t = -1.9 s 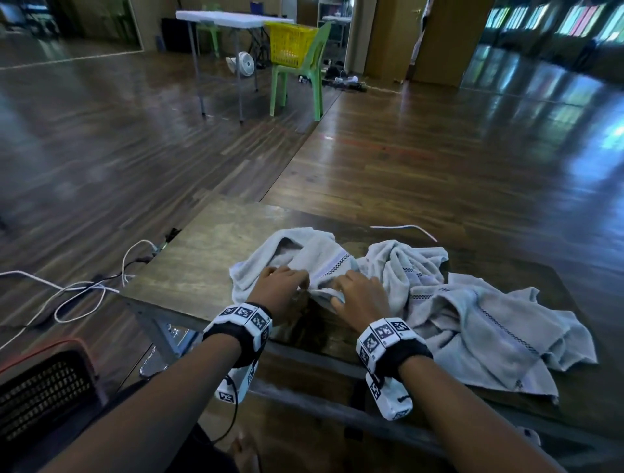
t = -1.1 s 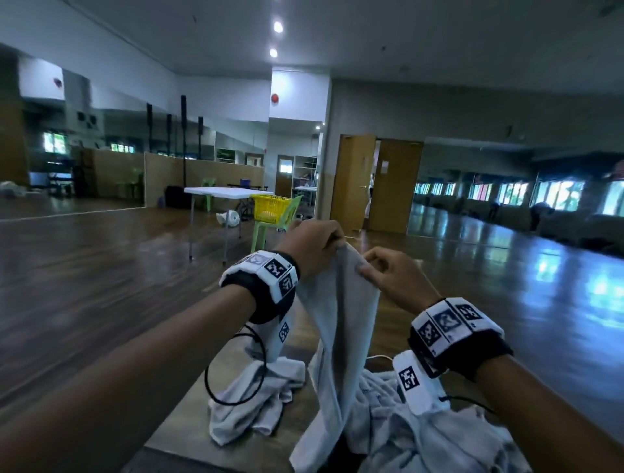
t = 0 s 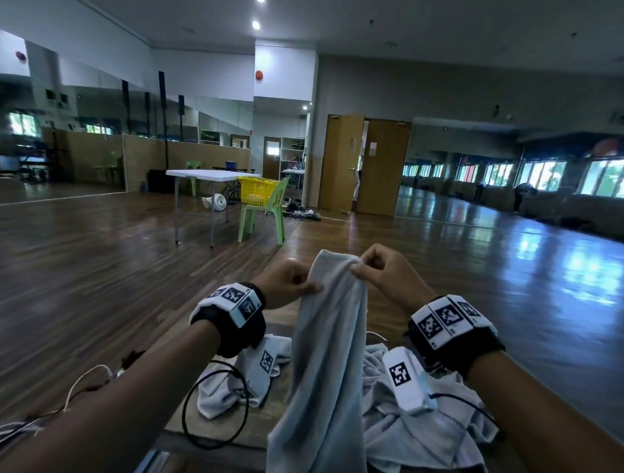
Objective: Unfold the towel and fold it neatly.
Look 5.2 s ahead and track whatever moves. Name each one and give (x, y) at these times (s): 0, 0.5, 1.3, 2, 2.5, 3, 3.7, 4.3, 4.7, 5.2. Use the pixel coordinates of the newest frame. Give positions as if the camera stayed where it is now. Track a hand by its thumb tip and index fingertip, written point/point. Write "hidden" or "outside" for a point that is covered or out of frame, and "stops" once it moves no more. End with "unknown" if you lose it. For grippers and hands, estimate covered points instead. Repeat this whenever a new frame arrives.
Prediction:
white towel with checkered stripe: (327, 375) (315, 404) (331, 351) (335, 298) (322, 342) (316, 400) (321, 399) (319, 403) (316, 407) (315, 397)
left hand: (325, 287)/(316, 290) (332, 299)/(313, 301) (246, 209)/(228, 214) (256, 169)/(253, 174) (263, 237)/(262, 235) (234, 449)/(235, 453) (250, 443)/(247, 450) (239, 450)/(246, 442) (241, 445)/(239, 442) (247, 421)/(239, 423)
right hand: (350, 268)/(358, 268) (349, 278)/(349, 281) (463, 201)/(461, 204) (432, 179)/(431, 180) (409, 241)/(405, 239) (387, 458)/(383, 454) (393, 460)/(391, 460) outside outside (394, 455)/(389, 449)

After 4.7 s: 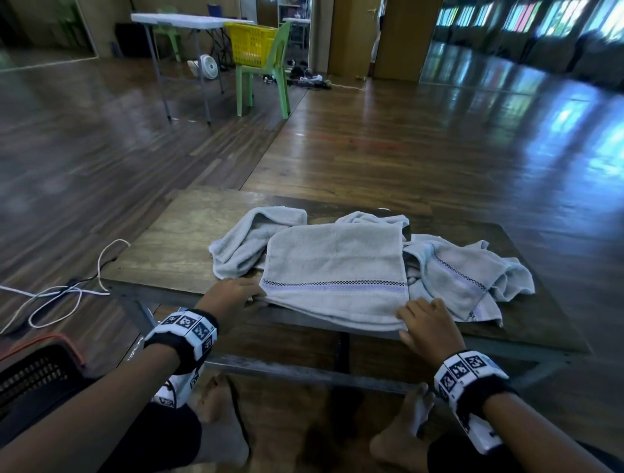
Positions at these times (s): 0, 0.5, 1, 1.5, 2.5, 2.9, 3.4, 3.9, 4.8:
white towel with checkered stripe: (335, 273) (335, 263) (341, 230) (355, 239) (344, 240) (340, 271) (337, 272) stops
left hand: (261, 305)/(259, 303) (265, 286)/(257, 287) (265, 175)/(261, 179) (248, 108)/(244, 111) (259, 164)/(262, 162) (265, 272)/(263, 275) (262, 301)/(268, 290) (256, 304)/(264, 295) (261, 317)/(266, 301)
right hand: (410, 346)/(409, 328) (415, 313)/(411, 308) (486, 193)/(476, 187) (515, 153)/(520, 148) (450, 180)/(438, 175) (411, 289)/(406, 285) (405, 320)/(400, 302) (409, 313)/(400, 301) (413, 311)/(404, 302)

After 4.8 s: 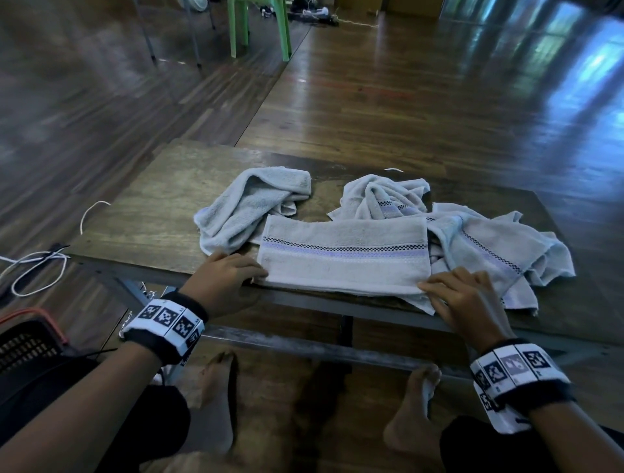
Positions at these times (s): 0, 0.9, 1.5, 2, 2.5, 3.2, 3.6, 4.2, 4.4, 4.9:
white towel with checkered stripe: (345, 256) (345, 248) (346, 288) (345, 288) (346, 288) (329, 274) (311, 269) (308, 267) (310, 266) (283, 258)
left hand: (256, 301)/(263, 282) (247, 233)/(250, 223) (272, 244)/(268, 246) (291, 249)/(294, 249) (285, 241)/(286, 243) (313, 257)/(304, 233) (310, 255)/(302, 237) (381, 332)/(381, 303) (386, 320)/(383, 303) (306, 286)/(301, 276)
right hand: (434, 297)/(424, 286) (450, 263)/(443, 249) (428, 252)/(421, 255) (403, 259)/(406, 255) (411, 251)/(413, 250) (350, 280)/(361, 268) (398, 254)/(401, 251) (391, 247)/(389, 238) (392, 244)/(392, 238) (358, 221)/(350, 220)

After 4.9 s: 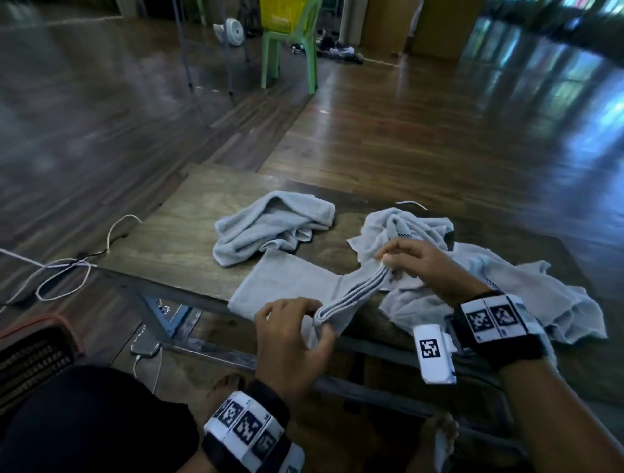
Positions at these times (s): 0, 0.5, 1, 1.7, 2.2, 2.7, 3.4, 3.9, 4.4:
white towel with checkered stripe: (307, 293) (284, 292) (276, 295) (353, 324) (352, 323) (351, 319) (345, 313) (334, 303) (334, 304)
left hand: (329, 324)/(325, 314) (244, 293)/(244, 300) (230, 294)/(228, 301) (320, 282)/(310, 283) (313, 283)/(308, 280) (311, 275)/(308, 273) (337, 295)/(326, 266) (318, 280)/(309, 255) (302, 288)/(293, 297)
right hand: (384, 261)/(375, 259) (287, 242)/(288, 242) (268, 251)/(270, 253) (379, 291)/(385, 289) (379, 283)/(381, 277) (376, 279)/(377, 275) (357, 299)/(359, 277) (354, 290)/(364, 268) (365, 285)/(379, 312)

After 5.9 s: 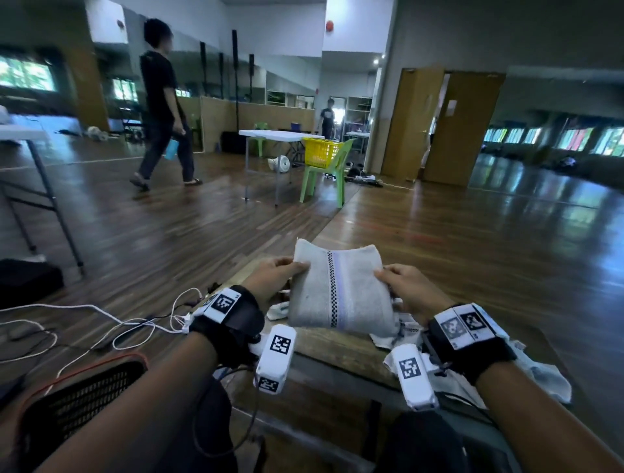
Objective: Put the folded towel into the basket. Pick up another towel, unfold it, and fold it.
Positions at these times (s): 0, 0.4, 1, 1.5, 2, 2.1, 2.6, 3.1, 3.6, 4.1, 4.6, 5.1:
white towel with checkered stripe: (339, 290) (232, 298) (85, 414) (103, 452) (104, 446) (104, 446) (106, 446) (102, 443) (66, 429) hidden hidden hidden
left hand: (310, 263)/(309, 265) (194, 280)/(195, 276) (41, 427)/(44, 423) (70, 460)/(73, 462) (72, 454)/(72, 454) (71, 454)/(70, 453) (91, 448)/(77, 439) (88, 454)/(82, 456) (53, 353)/(46, 356) (150, 275)/(133, 271) (317, 287)/(307, 282) (413, 367)/(409, 361)
right hand: (375, 270)/(370, 277) (267, 268)/(264, 273) (126, 381)/(126, 385) (124, 428)/(131, 434) (124, 422)/(129, 427) (125, 423)/(131, 419) (114, 440)/(120, 417) (111, 442)/(120, 439) (92, 340)/(109, 341) (172, 274)/(188, 272) (357, 296)/(362, 300) (453, 388)/(450, 382)

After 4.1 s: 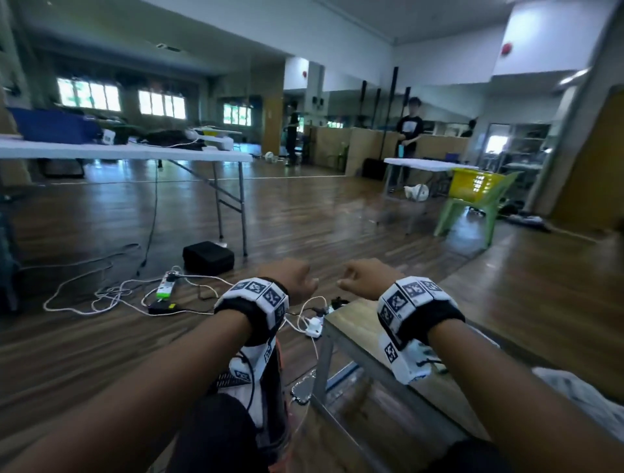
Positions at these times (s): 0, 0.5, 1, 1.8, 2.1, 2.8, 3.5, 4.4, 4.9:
left hand: (320, 279)/(306, 272) (473, 336)/(459, 326) outside outside outside outside outside outside (558, 128)/(549, 132)
right hand: (336, 282)/(346, 284) (527, 363)/(532, 370) outside outside outside outside outside outside outside

